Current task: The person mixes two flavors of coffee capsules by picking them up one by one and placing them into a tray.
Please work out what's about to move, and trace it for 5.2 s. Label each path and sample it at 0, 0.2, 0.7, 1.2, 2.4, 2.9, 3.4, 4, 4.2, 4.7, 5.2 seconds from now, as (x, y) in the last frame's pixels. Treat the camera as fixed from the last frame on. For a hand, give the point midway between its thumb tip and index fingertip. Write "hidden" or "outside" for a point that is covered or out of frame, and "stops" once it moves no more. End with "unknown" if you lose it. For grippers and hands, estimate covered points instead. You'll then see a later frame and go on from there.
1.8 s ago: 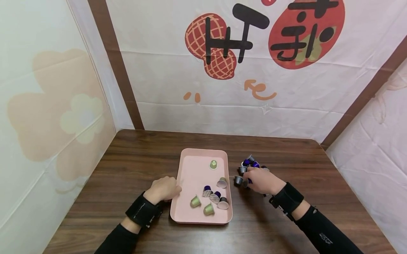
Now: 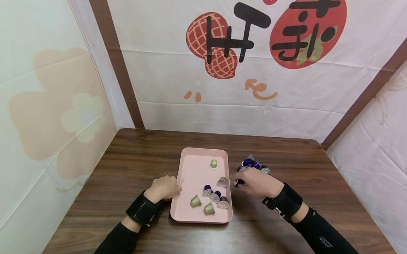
blue coffee capsule: (240, 182) (234, 181) (217, 186) (205, 188) (196, 188) stops
dark gray coffee capsule: (239, 181) (239, 181) (239, 181) (239, 181) (239, 181) (239, 181) (238, 183) (239, 184) (238, 183) (233, 180) (219, 183)
right hand: (227, 184) (221, 183) (205, 187) (196, 189) (223, 173) (228, 179) (226, 185) (229, 186) (229, 185) (221, 181) (207, 184)

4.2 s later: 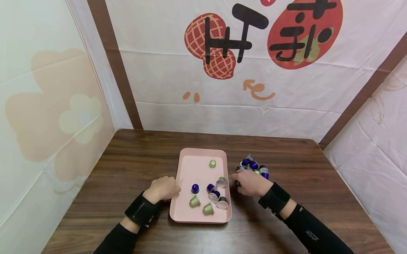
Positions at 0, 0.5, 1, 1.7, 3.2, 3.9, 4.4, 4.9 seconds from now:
dark gray coffee capsule: (237, 183) (232, 180) (218, 183) (204, 189) (204, 200) stops
right hand: (228, 186) (220, 181) (206, 185) (193, 190) (247, 179) (256, 184) (257, 190) (254, 190)

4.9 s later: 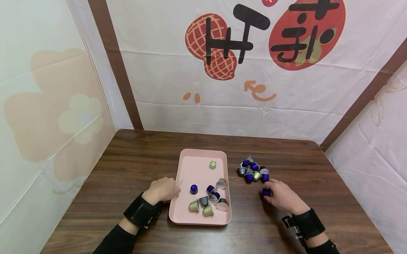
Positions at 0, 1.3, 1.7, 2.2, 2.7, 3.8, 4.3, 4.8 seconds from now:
blue coffee capsule: (266, 192) (233, 179) (225, 177) (218, 177) (213, 180) (202, 191) stops
right hand: (254, 192) (220, 180) (213, 178) (206, 178) (200, 183) (194, 182) (224, 173) (257, 181)

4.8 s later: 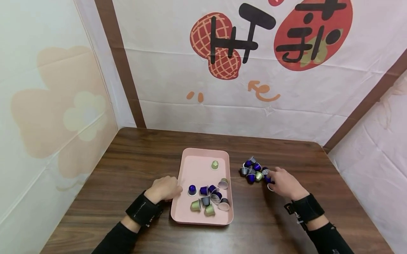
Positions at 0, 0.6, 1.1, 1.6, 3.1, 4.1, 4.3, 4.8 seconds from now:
blue coffee capsule: (271, 186) (272, 186) (272, 188) (271, 189) (226, 176) (212, 177) stops
right hand: (259, 181) (261, 184) (261, 188) (259, 189) (214, 177) (219, 173) (228, 171) (242, 174)

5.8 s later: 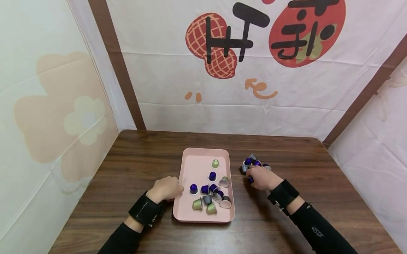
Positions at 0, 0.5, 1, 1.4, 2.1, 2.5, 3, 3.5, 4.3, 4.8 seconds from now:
blue coffee capsule: (251, 180) (248, 175) (228, 174) (215, 174) (206, 178) stops
dark gray coffee capsule: (244, 169) (244, 169) (244, 169) (244, 169) (244, 169) (244, 169) (244, 169) (243, 172) (239, 177) (236, 176)
right hand: (240, 181) (235, 178) (216, 175) (204, 177) (218, 164) (234, 161) (234, 168) (232, 173) (228, 179) (225, 177)

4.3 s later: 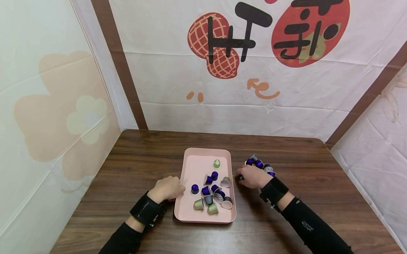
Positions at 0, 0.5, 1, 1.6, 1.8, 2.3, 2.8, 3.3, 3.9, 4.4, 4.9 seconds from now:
dark gray coffee capsule: (241, 177) (237, 176) (229, 174) (211, 177) (207, 179) (204, 181) (202, 187) stops
right hand: (230, 179) (226, 177) (218, 175) (201, 179) (196, 180) (195, 181) (208, 175) (231, 170) (252, 170) (251, 174) (249, 180)

